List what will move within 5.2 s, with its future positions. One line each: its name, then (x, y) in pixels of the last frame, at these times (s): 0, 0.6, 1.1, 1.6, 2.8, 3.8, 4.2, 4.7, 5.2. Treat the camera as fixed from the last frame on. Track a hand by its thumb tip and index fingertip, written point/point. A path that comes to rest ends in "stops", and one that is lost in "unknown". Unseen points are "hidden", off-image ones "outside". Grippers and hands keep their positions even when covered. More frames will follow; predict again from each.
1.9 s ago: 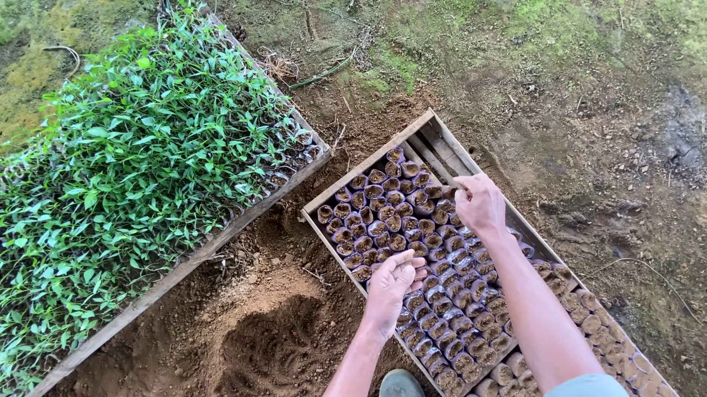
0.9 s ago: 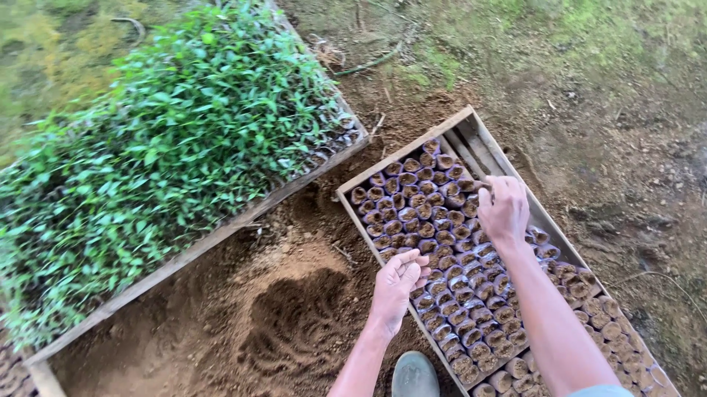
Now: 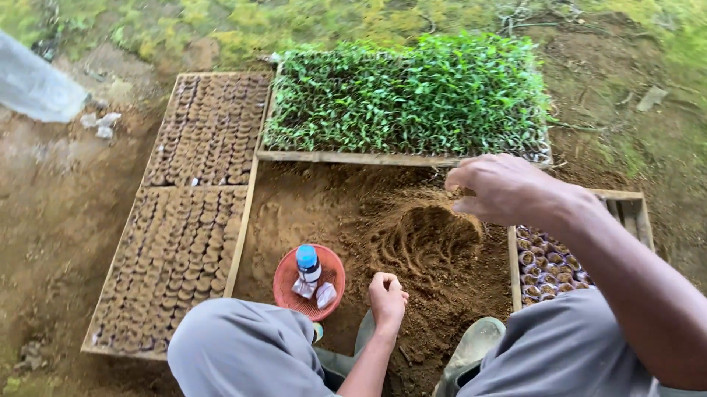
stack of flat small plastic bags: (326, 294) hidden hidden hidden (413, 257) (411, 261) (375, 253) (319, 288) (326, 281)
small clear plastic seedling bag: hidden hidden hidden hidden hidden hidden (420, 245) (407, 259) (402, 256)
left hand: (393, 285)/(397, 282) (322, 273)/(323, 271) (319, 276)/(303, 273) (326, 269)/(308, 273) (407, 256)/(400, 246) (414, 255)/(407, 249) (370, 251)/(363, 247) (330, 261)/(325, 261) (395, 253)/(398, 255)
right hand: (461, 204)/(452, 192) (377, 262)/(382, 264) (383, 282)/(392, 280) (397, 279)/(402, 279) (409, 257)/(414, 243) (423, 254)/(417, 255) (435, 240)/(432, 243) (414, 251)/(417, 247) (417, 252)/(416, 254)

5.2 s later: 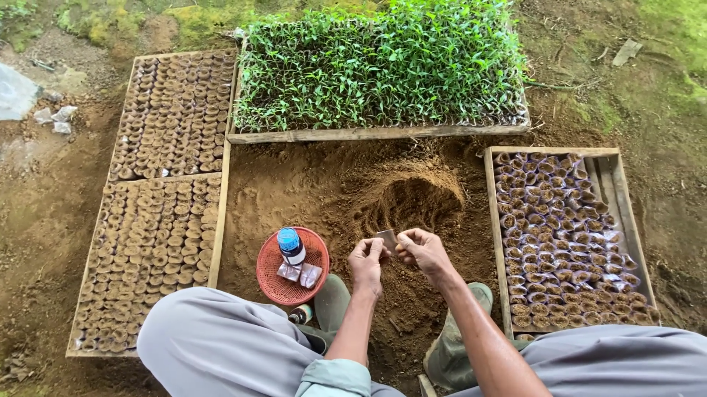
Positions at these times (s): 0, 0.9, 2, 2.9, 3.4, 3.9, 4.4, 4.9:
small clear plastic seedling bag: (386, 240) (388, 240) (394, 239) (395, 241) (390, 242) (397, 245) stops
left hand: (379, 238)/(381, 240) (390, 242)/(389, 244) (397, 243)/(396, 243) (398, 242)/(390, 239) (387, 239)/(387, 238) (401, 239)/(395, 234) (410, 244)/(400, 233) (398, 244)/(398, 238)
right hand: (400, 235)/(399, 238) (389, 243)/(393, 249) (398, 245)/(401, 247) (403, 239)/(402, 240) (395, 250)/(394, 249) (397, 241)/(396, 243) (406, 237)/(406, 241) (407, 237)/(407, 243)

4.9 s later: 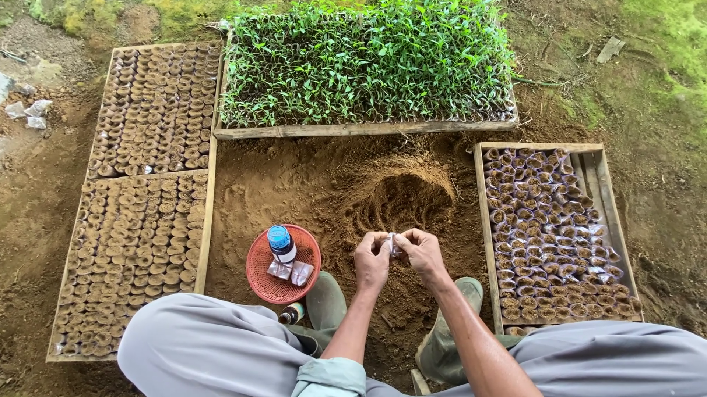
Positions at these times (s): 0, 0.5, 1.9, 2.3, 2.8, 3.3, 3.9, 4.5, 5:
small clear plastic seedling bag: (392, 243) (394, 244) (386, 242) (379, 240) (363, 233) stops
left hand: (389, 242)/(388, 237) (398, 249)/(394, 241) (383, 244)/(381, 249) (376, 242)/(378, 246) (359, 236)/(362, 238) (359, 239)/(362, 241) (370, 235)/(372, 242) (372, 236)/(374, 240) (364, 238)/(370, 241)
right hand: (397, 235)/(398, 242) (400, 232)/(401, 240) (395, 240)/(389, 241) (400, 230)/(398, 230) (385, 237)/(400, 238) (380, 247)/(378, 244) (384, 227)/(378, 225) (382, 233)/(376, 227) (412, 224)/(421, 214)

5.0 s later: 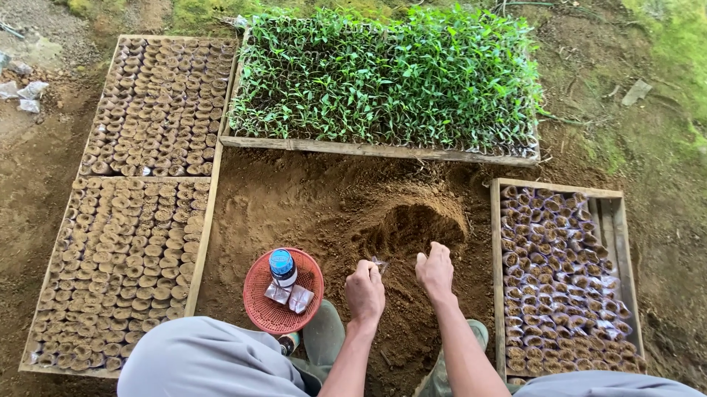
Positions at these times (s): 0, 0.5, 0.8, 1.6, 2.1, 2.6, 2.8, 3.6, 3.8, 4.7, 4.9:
small clear plastic seedling bag: (378, 266) (378, 262) (380, 264) (386, 267) (388, 270) (393, 271) (394, 273) (399, 281) (395, 281) (380, 279) (372, 278)
left hand: (375, 269)/(380, 273) (372, 265)/(375, 266) (375, 268)/(379, 270) (386, 271)/(389, 273) (390, 272)/(393, 275) (393, 275)/(397, 276) (398, 277)/(401, 279) (390, 272)/(396, 275) (383, 269)/(386, 274) (370, 270)/(375, 266) (362, 272)/(369, 266)
right hand: (422, 256)/(432, 245) (395, 246)/(397, 229) (403, 256)/(399, 251) (402, 269)/(395, 263) (403, 282)/(391, 265) (392, 273)/(396, 260) (398, 273)/(396, 273) (405, 281)/(406, 284) (407, 277)/(408, 278) (402, 287)/(400, 285) (411, 281)/(415, 275)

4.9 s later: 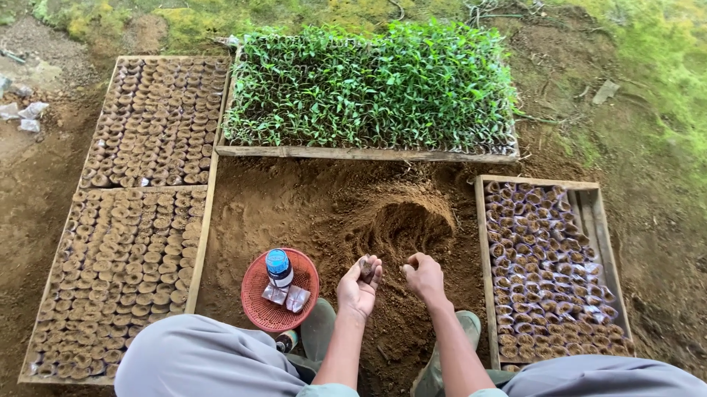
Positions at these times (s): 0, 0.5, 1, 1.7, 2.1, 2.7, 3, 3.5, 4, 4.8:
small clear plastic seedling bag: (367, 268) (365, 254) (368, 252) (381, 256) (384, 256) (386, 255) (387, 257) (382, 257) (366, 257) (365, 252)
left hand: (356, 263)/(364, 257) (355, 256)/(366, 247) (357, 253)/(368, 243) (370, 254)/(378, 247) (373, 254)/(382, 247) (377, 252)/(384, 247) (376, 253)/(384, 248) (372, 250)/(382, 244) (349, 251)/(369, 246) (348, 247)/(365, 242)
right hand: (404, 269)/(407, 264) (373, 265)/(376, 245) (400, 260)/(398, 256) (398, 251)/(391, 244) (402, 256)/(392, 249) (403, 258)/(393, 246) (396, 254)/(393, 252) (380, 272)/(378, 268) (393, 262)/(410, 244) (399, 261)/(397, 257)

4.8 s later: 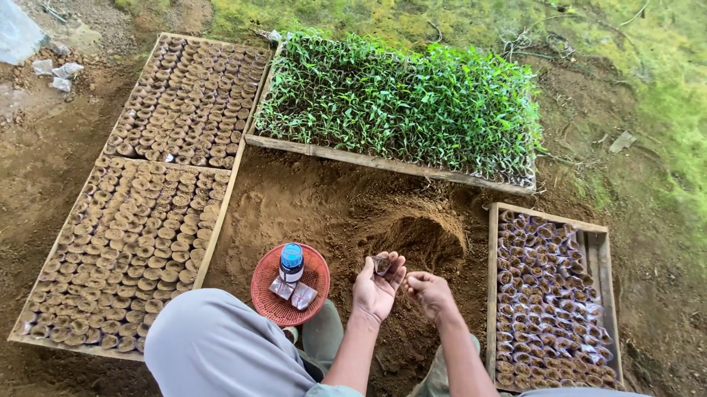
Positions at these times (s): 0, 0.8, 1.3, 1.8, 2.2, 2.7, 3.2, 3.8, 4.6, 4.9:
small clear plastic seedling bag: (381, 264) (389, 266) (393, 268) (397, 269) (397, 271) (403, 270) (406, 270) (399, 266) (383, 260) (387, 262)
left hand: (365, 256)/(383, 253) (375, 254)/(394, 253) (379, 256)/(397, 255) (380, 257)/(400, 253) (382, 256)/(403, 256) (388, 256)/(406, 254) (394, 262)/(408, 257) (382, 259)/(398, 252) (370, 257)/(386, 251) (372, 257)/(389, 248)
right hand: (410, 278)/(409, 273) (408, 268)/(399, 259) (412, 276)/(397, 262) (410, 265)/(410, 253) (405, 268)/(405, 257) (409, 266)/(404, 264) (411, 264)/(408, 261) (423, 257)/(430, 250) (403, 296)/(399, 301) (419, 274)/(419, 269)

